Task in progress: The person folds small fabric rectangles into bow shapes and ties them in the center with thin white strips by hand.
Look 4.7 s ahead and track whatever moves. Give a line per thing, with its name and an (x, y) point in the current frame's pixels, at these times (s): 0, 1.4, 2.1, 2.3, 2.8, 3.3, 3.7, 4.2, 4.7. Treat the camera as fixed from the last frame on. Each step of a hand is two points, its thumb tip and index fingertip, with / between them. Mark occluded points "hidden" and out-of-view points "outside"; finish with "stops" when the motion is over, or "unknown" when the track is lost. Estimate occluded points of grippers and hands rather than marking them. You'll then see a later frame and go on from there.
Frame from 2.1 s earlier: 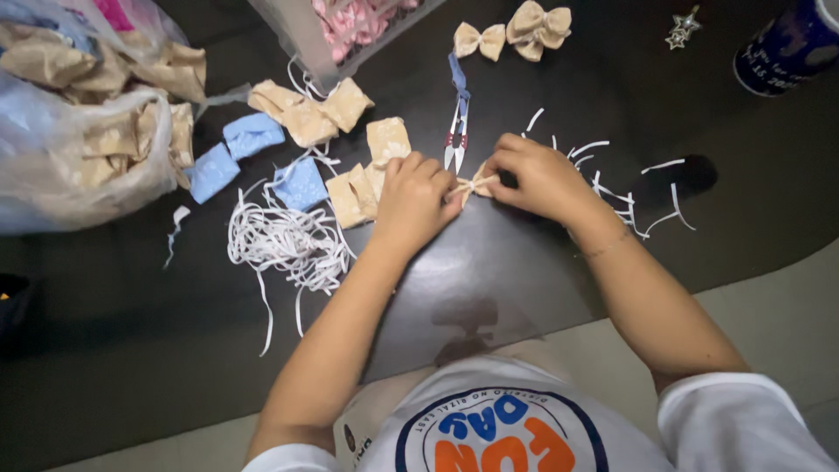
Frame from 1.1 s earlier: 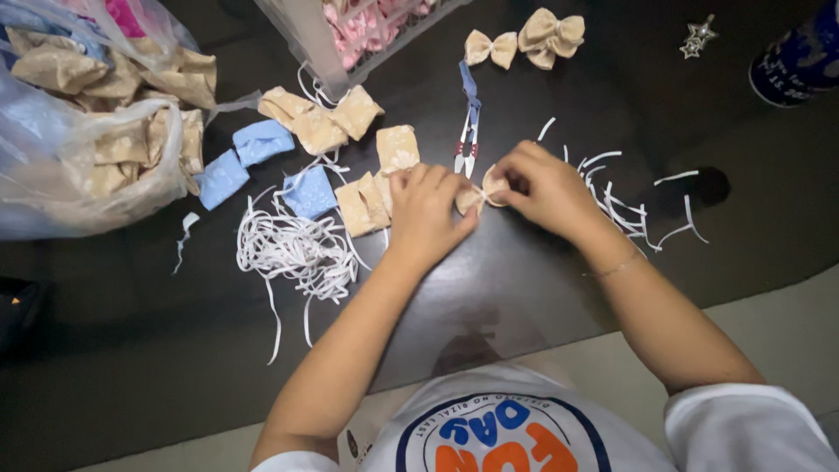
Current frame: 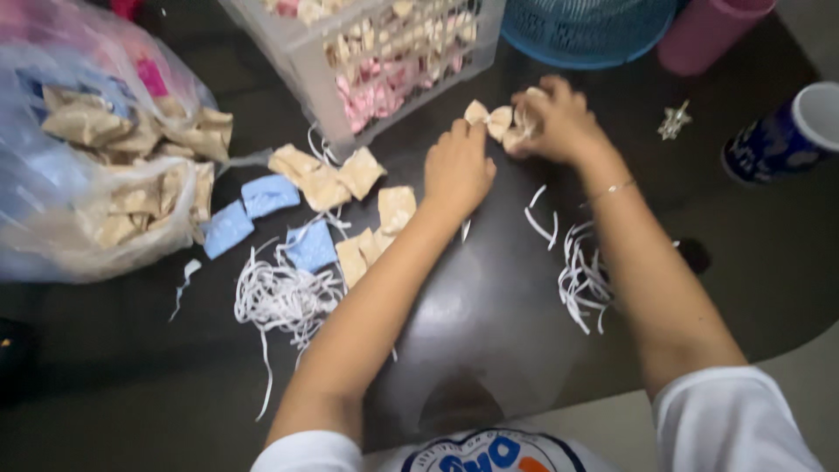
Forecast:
beige floral fabric piece: (396, 207) (396, 207) (396, 207) (390, 143) (458, 167) (455, 154) (483, 179) (468, 164) (461, 155)
left hand: (488, 166)/(479, 130) (459, 122)/(460, 79) (449, 190)/(457, 169) (397, 163)/(387, 152) (438, 183)/(435, 151) (435, 174)/(436, 174) (465, 192)/(468, 192) (443, 177)/(449, 179) (446, 186)/(425, 150)
right hand: (517, 156)/(519, 100) (479, 135)/(476, 68) (501, 179)/(510, 172) (475, 174)/(481, 166) (474, 163)/(474, 150) (469, 173)/(482, 123) (497, 164)/(488, 132) (490, 172)/(486, 115) (489, 146)/(486, 152)

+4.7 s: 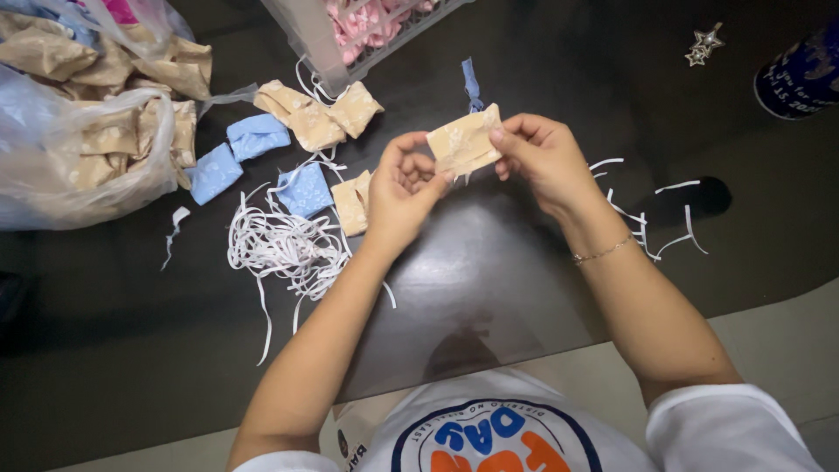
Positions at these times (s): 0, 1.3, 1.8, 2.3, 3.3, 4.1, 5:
beige floral fabric piece: (465, 142) (465, 144) (437, 127) (482, 171) (480, 190) (480, 197) (484, 198)
left hand: (449, 174)/(429, 136) (439, 174)/(430, 153) (404, 138)/(405, 137) (467, 190)/(456, 161) (464, 198)/(464, 192) (464, 206)/(458, 199) (475, 208)/(468, 198)
right hand: (495, 133)/(491, 140) (489, 142)/(489, 138) (459, 123)/(456, 112) (504, 173)/(507, 164) (498, 198)/(503, 182) (499, 198)/(504, 186) (500, 202)/(507, 194)

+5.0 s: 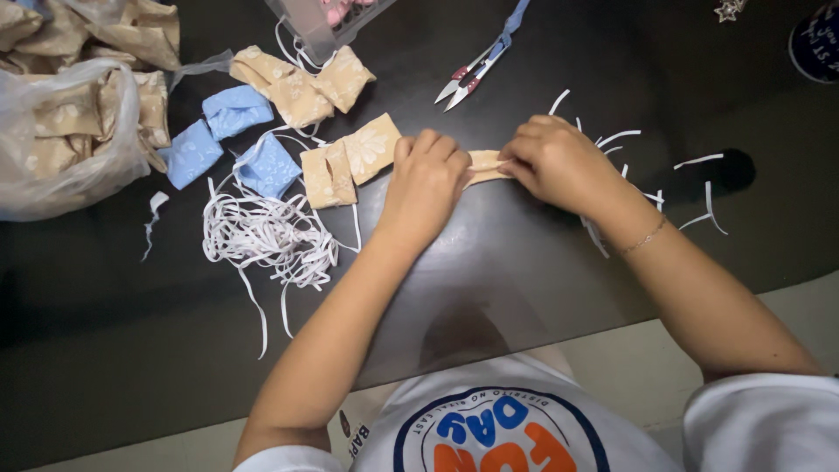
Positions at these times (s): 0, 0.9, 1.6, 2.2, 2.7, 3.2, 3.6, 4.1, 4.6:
beige floral fabric piece: (484, 165) (475, 174) (478, 173) (477, 175) (479, 170) (479, 174) (484, 174) (512, 170) (503, 168)
short thin white strip: hidden (578, 137) (578, 137) (578, 137) (578, 137) (578, 137) (578, 137) (578, 137) (542, 139)
left hand: (473, 176)/(465, 165) (475, 180)/(465, 168) (475, 178)/(468, 170) (479, 180)/(467, 168) (479, 179)/(470, 166) (481, 194)/(468, 154) (481, 183)/(478, 158) (498, 181)/(507, 160) (492, 181)/(493, 161)
right hand: (501, 169)/(508, 160) (479, 164)/(477, 149) (488, 175)/(493, 164) (488, 182)/(477, 163) (486, 177)/(480, 158) (488, 175)/(491, 146) (490, 176)/(495, 143) (612, 134)/(612, 122) (554, 142)/(560, 136)

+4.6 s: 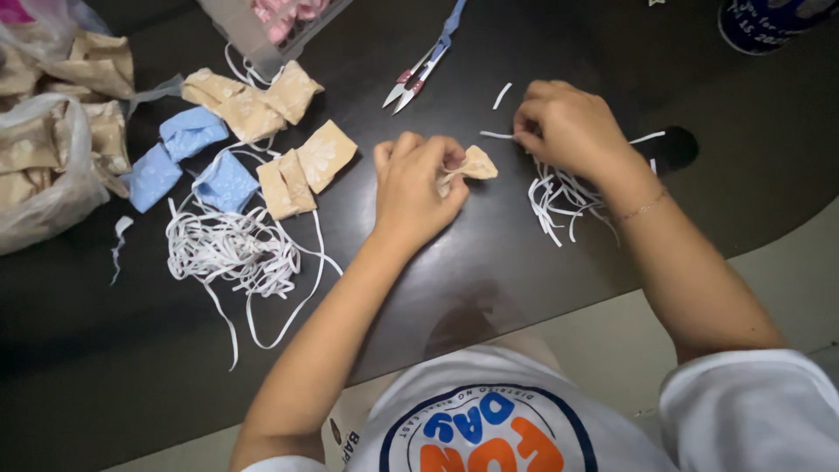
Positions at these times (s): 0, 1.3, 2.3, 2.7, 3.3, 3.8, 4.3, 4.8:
beige floral fabric piece: (469, 167) (471, 172) (459, 161) (456, 161) (439, 157) (432, 175) (435, 180) (449, 182)
short thin white strip: (499, 135) (453, 170) (429, 157) (425, 157) (413, 156) (417, 160) (423, 159) (433, 171)
left hand: (460, 180)/(458, 160) (454, 184)/(456, 174) (447, 171)/(453, 170) (443, 170)/(448, 171) (431, 163)/(435, 165) (428, 157)/(431, 155) (427, 152)/(430, 150) (437, 161)/(437, 161)
right hand: (521, 136)/(526, 130) (466, 157)/(457, 128) (479, 165)/(474, 160) (481, 164)/(475, 156) (465, 184)/(453, 168) (440, 170)/(447, 158) (446, 163)/(448, 160) (453, 156)/(452, 154)

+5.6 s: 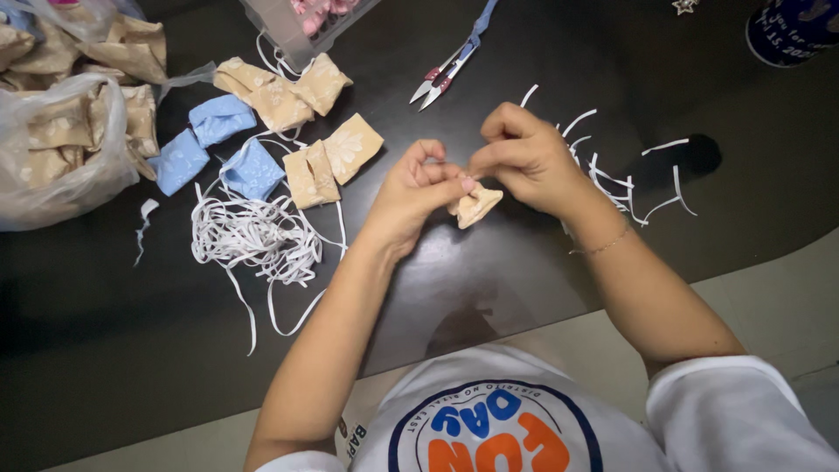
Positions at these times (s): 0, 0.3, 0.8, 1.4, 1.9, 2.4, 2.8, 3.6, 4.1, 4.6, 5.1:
beige floral fabric piece: (475, 202) (477, 204) (467, 193) (457, 154) (453, 145) (454, 160) (448, 157) (459, 158) stops
short thin white strip: (471, 186) (463, 187) (459, 172) (452, 147) (452, 148) (452, 154) (452, 158) (461, 158) stops
left hand: (465, 182)/(447, 155) (472, 187)/(451, 170) (452, 161)/(443, 157) (428, 137)/(409, 136) (438, 150)/(419, 130) (451, 171)/(443, 165) (439, 172)/(441, 165) (448, 173)/(443, 166) (451, 162)/(438, 166) (450, 163)/(444, 158) (455, 171)/(448, 151)
right hand: (479, 173)/(475, 168) (482, 181)/(476, 173) (467, 176)/(473, 167) (478, 152)/(483, 147) (476, 140)/(478, 112) (455, 165)/(453, 152) (457, 162)/(462, 151) (471, 167)/(473, 150) (473, 166)/(476, 157) (467, 163)/(474, 154) (466, 163)/(463, 147)

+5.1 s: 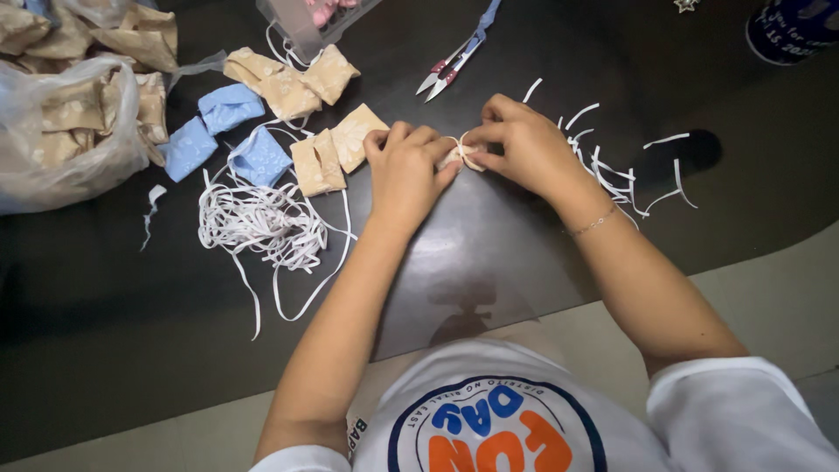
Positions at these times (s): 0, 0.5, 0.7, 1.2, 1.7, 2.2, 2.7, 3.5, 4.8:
beige floral fabric piece: (460, 151) (463, 131) (467, 148) (471, 160) (473, 175) (471, 182) (465, 186) (455, 190) (466, 150)
short thin white strip: (461, 149) (486, 138) (475, 148) (467, 154) (467, 162) (465, 168) (461, 173) (453, 176) hidden
left hand: (459, 167)/(452, 147) (426, 162)/(425, 135) (461, 164)/(452, 141) (472, 164)/(461, 153) (464, 174)/(459, 164) (463, 183)/(459, 170) (456, 185)/(454, 165) (440, 166)/(441, 151) (450, 154)/(450, 152)
right hand: (471, 159)/(467, 143) (480, 147)/(479, 131) (480, 153)/(478, 142) (477, 164)/(478, 157) (472, 168)/(482, 158) (471, 176)/(476, 166) (472, 181)/(472, 173) (463, 182)/(467, 174) (472, 169)/(461, 157)

